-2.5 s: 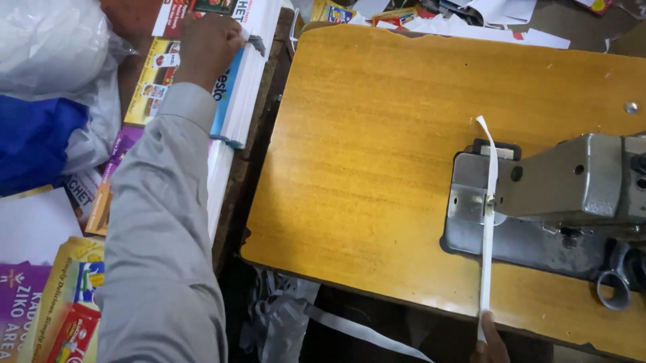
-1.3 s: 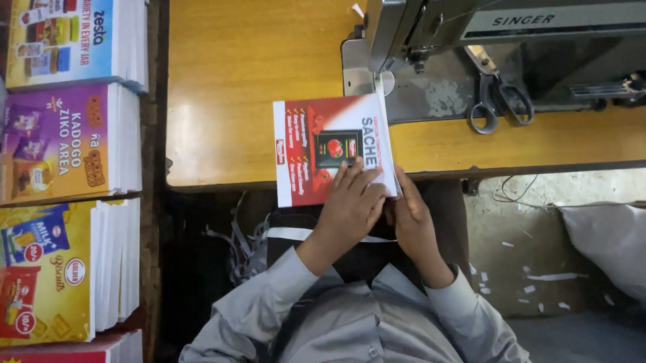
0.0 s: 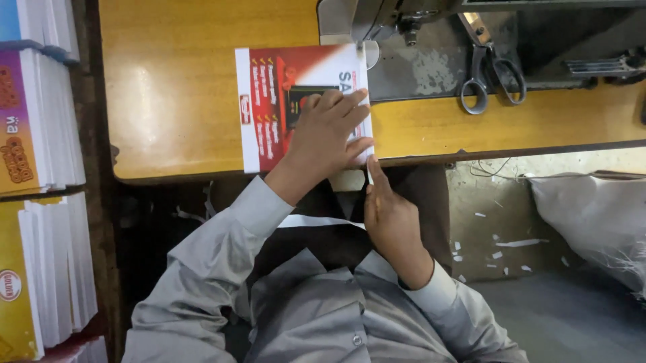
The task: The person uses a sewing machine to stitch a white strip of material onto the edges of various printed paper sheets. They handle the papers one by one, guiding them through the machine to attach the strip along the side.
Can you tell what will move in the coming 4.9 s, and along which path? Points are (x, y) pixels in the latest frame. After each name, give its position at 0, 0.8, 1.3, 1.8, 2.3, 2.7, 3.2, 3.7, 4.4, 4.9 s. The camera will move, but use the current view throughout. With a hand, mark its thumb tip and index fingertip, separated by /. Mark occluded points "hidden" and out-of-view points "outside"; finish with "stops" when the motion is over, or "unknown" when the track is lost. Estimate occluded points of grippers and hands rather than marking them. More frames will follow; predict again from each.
red Sachet tomato paste sheet: (303, 108) (296, 58) (295, 31) (290, 24) (294, 20) stops
long white fabric strip: (369, 156) (366, 121) (363, 92) (359, 85) (371, 112) (372, 140) (374, 125) (374, 135) stops
left hand: (374, 140)/(368, 112) (354, 114)/(366, 110) (352, 90)/(362, 83) (356, 84)/(365, 68) (365, 97)/(368, 88) (381, 90)/(366, 85) (380, 99)/(373, 85) (372, 102)/(366, 100) (383, 111)/(372, 98) (381, 116)/(374, 98)
right hand: (372, 187)/(370, 155) (368, 143)/(362, 117) (368, 110)/(364, 90) (366, 99)/(366, 77) (378, 141)/(370, 113) (386, 172)/(385, 143) (385, 177)/(376, 147) (376, 189)/(380, 160) (384, 194)/(376, 159) (380, 196)/(376, 159)

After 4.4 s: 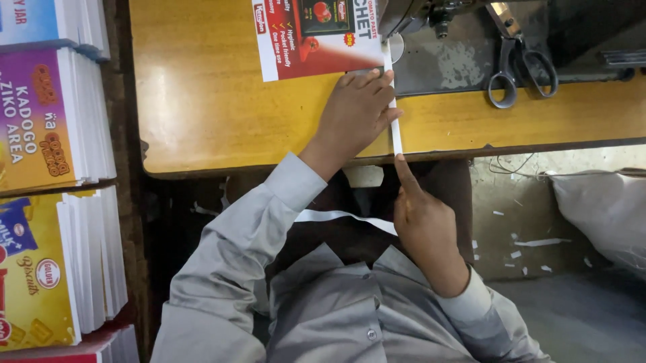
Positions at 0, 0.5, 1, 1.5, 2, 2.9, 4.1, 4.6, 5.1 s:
blue and yellow Zesta sheet: (25, 16) (25, 16) (25, 16) outside outside (69, 28) (317, 136) (330, 137) (329, 141)
long white fabric strip: (397, 136) (396, 137) (391, 117) (389, 119) (391, 121) (391, 117) (392, 146) (396, 154) (395, 157)
left hand: (405, 110)/(393, 96) (402, 115)/(395, 97) (386, 171)/(383, 156) (99, 38)/(38, 18) (31, 24)/(45, 49) (155, 66)/(147, 69) (385, 189)/(374, 186) (378, 134)/(379, 114) (389, 139)/(384, 120)
right hand: (405, 192)/(398, 157) (401, 194)/(397, 158) (400, 197)/(397, 169) (394, 201)/(393, 168) (395, 202)/(396, 169) (397, 201)/(398, 168) (407, 199)/(401, 172) (408, 197)/(402, 166) (405, 199)/(403, 167)

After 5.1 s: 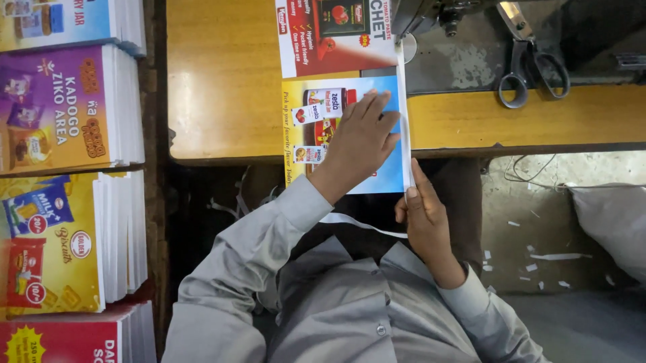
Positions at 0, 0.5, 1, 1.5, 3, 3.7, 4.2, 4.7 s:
blue and yellow Zesta sheet: (343, 134) (343, 134) (345, 137) (348, 141) (342, 140) (343, 138) (341, 132) (338, 108)
long white fabric strip: (406, 151) (405, 145) (405, 139) (408, 151) (404, 152) (404, 154) (403, 148) (402, 133)
left hand: (400, 134)/(396, 116) (402, 127)/(406, 102) (407, 137)/(406, 102) (410, 137)/(409, 105) (408, 145)/(404, 105) (408, 143)/(402, 111) (410, 135)/(402, 103) (409, 113)/(399, 80)
right hand: (413, 191)/(413, 161) (407, 195)/(405, 166) (402, 200)/(406, 170) (409, 199)/(413, 168) (403, 213)/(407, 181) (407, 211)/(408, 179) (407, 203)/(404, 173) (407, 182)/(407, 152)

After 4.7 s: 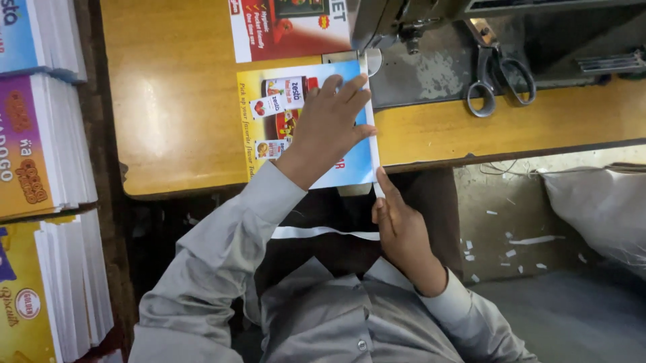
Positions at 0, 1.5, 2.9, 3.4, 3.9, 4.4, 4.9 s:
blue and yellow Zesta sheet: (307, 128) (306, 106) (295, 35) (298, 38) stops
purple Kadogo Ziko Area sheet: (18, 146) (18, 146) (18, 146) (18, 146) (18, 146) (18, 146) outside
long white fabric strip: (374, 151) (376, 153) (374, 123) (377, 150) (377, 148) (370, 111) (369, 140)
left hand: (380, 129)/(368, 95) (378, 150)/(375, 128) (357, 102)/(363, 87) (362, 111)/(372, 107) (384, 124)/(366, 110) (380, 166)/(380, 157) (82, 156)/(25, 149)
right hand: (383, 202)/(381, 171) (384, 193)/(378, 163) (380, 139)/(374, 105) (389, 191)/(388, 162) (381, 200)/(383, 168) (385, 201)/(384, 173) (378, 205)/(380, 174)

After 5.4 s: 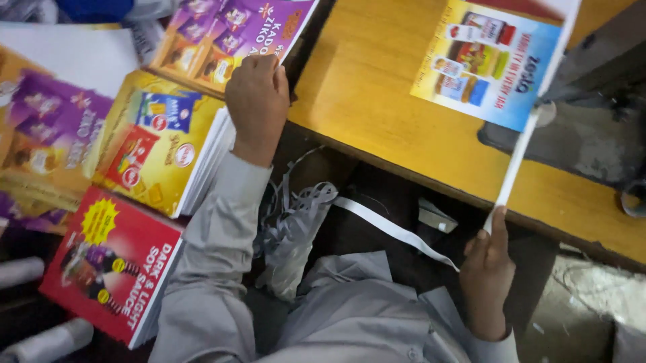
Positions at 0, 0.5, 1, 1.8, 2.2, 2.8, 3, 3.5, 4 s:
purple Kadogo Ziko Area sheet: (252, 40) (410, 154) (448, 169) (444, 173) (441, 174) (438, 175) (436, 177) (435, 179) (440, 172)
long white fabric strip: (513, 171) (513, 183) (510, 187) (514, 202) (517, 190) stops
left hand: (279, 70)/(276, 71) (456, 198)/(453, 193) (522, 241)/(497, 211) (501, 199)/(510, 182) (500, 173)/(527, 163) (512, 199)/(532, 167) (508, 199)/(520, 173) (511, 210)/(519, 179) (516, 208)/(516, 174)
right hand: (486, 233)/(501, 208) (497, 236)/(508, 210) (509, 248)/(504, 221) (504, 238)/(515, 213) (500, 236)/(513, 207) (485, 243)/(501, 217) (485, 246)/(500, 218) (486, 244)/(500, 218) (495, 235)/(503, 210)

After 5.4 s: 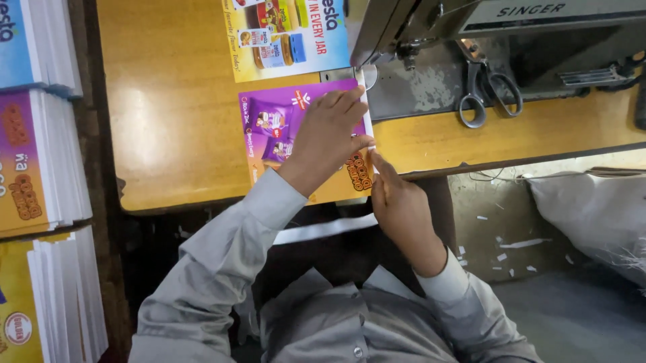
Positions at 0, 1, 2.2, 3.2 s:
long white fabric strip: (369, 133) (377, 174) (381, 191) (381, 181)
left hand: (378, 139)/(366, 110) (377, 144)/(370, 104) (380, 170)/(375, 144) (385, 167)/(378, 123)
right hand: (376, 180)/(372, 153) (380, 211)/(385, 178) (390, 212)/(381, 184) (388, 214)/(384, 182)

